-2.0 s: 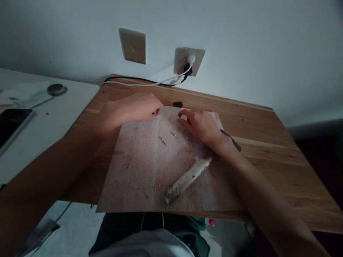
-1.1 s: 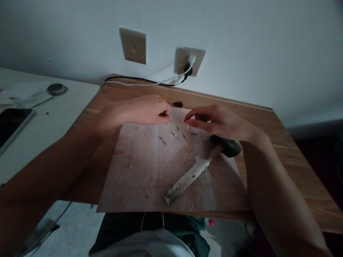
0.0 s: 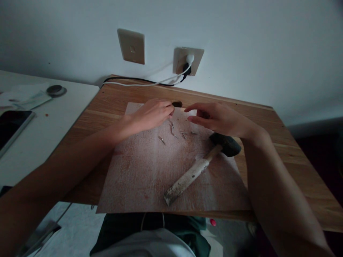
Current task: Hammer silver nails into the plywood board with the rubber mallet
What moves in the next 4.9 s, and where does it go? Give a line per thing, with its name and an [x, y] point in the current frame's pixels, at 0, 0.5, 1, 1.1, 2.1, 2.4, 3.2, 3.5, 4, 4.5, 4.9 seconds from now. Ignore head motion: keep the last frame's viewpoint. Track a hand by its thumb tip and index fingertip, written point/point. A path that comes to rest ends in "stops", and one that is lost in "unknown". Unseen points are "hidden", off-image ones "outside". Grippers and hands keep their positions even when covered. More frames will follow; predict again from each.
left hand: [170, 115]/[169, 116] [171, 114]/[169, 113] [171, 115]/[168, 113] [172, 113]/[169, 112] [189, 129]/[183, 121] [170, 133]/[168, 125] [164, 139]/[168, 144] [168, 136]/[172, 133] [169, 139]/[167, 136] [172, 135]/[175, 137] [170, 135]/[175, 134]
right hand: [188, 118]/[182, 115] [185, 119]/[181, 116] [185, 119]/[180, 116] [185, 119]/[180, 116] [188, 118]/[183, 115] [189, 121]/[185, 118] [179, 134]/[176, 133] [177, 131]/[172, 132] [177, 141]/[175, 133] [179, 135]/[177, 135] [180, 134]/[175, 133]

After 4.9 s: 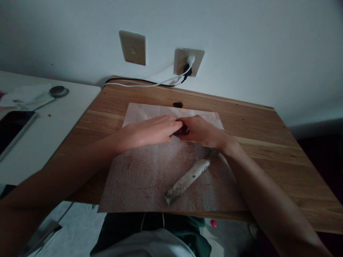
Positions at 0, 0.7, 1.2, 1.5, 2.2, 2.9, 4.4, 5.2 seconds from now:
plywood board: [171, 156] [171, 156] [171, 156] [171, 156] [171, 156] [171, 156] [154, 152] [108, 142]
bunch of silver nails: [180, 132] [184, 129] [177, 138] [175, 139] [175, 137] [107, 128] stops
left hand: [171, 136]/[175, 134] [180, 128]/[184, 128] [163, 142]/[169, 132] [164, 142]/[169, 136] [169, 135]/[171, 135] [166, 134]/[172, 131] unknown

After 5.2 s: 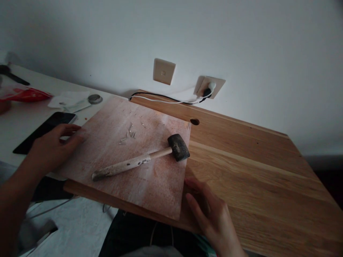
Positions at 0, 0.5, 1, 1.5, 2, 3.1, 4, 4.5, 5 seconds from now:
plywood board: [134, 148] [135, 148] [155, 153] [194, 172] [196, 174] [184, 170] stops
black rubber mallet with wooden handle: [146, 158] [146, 158] [146, 158] [146, 158] [146, 158] [285, 211] [272, 196] [284, 189] [279, 192]
single silver nail: hidden hidden hidden hidden hidden hidden hidden [231, 141] [240, 140]
left hand: [82, 132]/[78, 130] [84, 133]/[80, 130] [104, 137]/[99, 133] [145, 167]/[145, 162] [143, 165]/[141, 160] [213, 157]/[214, 156] [215, 156]/[217, 160] [230, 143]/[234, 145] [237, 138]/[242, 140]
right hand: [188, 194]/[183, 183] [188, 194]/[183, 184] [212, 198]/[206, 188] [271, 214]/[269, 206] [276, 215]/[270, 208] [288, 207]/[272, 187] [264, 195]/[258, 183] [276, 186]/[270, 178] [272, 186]/[267, 180]

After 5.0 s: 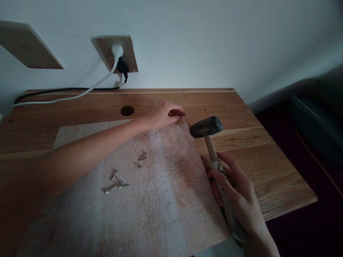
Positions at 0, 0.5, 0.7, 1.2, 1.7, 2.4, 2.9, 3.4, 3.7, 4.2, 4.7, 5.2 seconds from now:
black rubber mallet with wooden handle: [218, 170] [218, 168] [218, 169] [219, 168] [219, 168] [225, 175] [206, 178] [205, 180] [206, 175] [210, 166] [230, 169] [209, 156]
single silver nail: [182, 118] [180, 118] [180, 116] [180, 118] [181, 118] [169, 127] [164, 128] [166, 130] stops
left hand: [178, 117]/[183, 117] [178, 117]/[182, 117] [177, 116]/[181, 116] [177, 119]/[180, 119] [177, 119]/[181, 118] [167, 130]/[170, 131] [162, 130]/[169, 132] [164, 132]/[169, 133] [166, 132]/[173, 127] stops
right hand: [211, 167]/[212, 154] [211, 166]/[213, 153] [210, 165]/[212, 152] [211, 166]/[213, 152] [210, 166]/[213, 152] [213, 175]/[215, 155] [193, 180]/[197, 163] [187, 172]/[192, 162] [188, 168]/[191, 159] [191, 164]/[196, 147] [206, 148]/[200, 148] [176, 137]/[186, 145]

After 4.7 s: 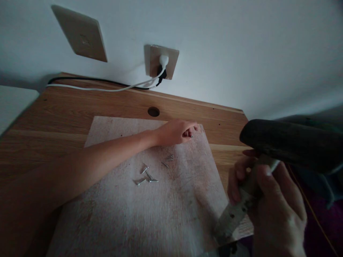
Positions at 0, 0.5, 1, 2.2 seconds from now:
black rubber mallet with wooden handle: [257, 178] [229, 166] [235, 169] [239, 156]
right hand: [248, 158]/[238, 158] [209, 144]/[212, 153] [216, 142]/[214, 150] [214, 138]/[219, 149]

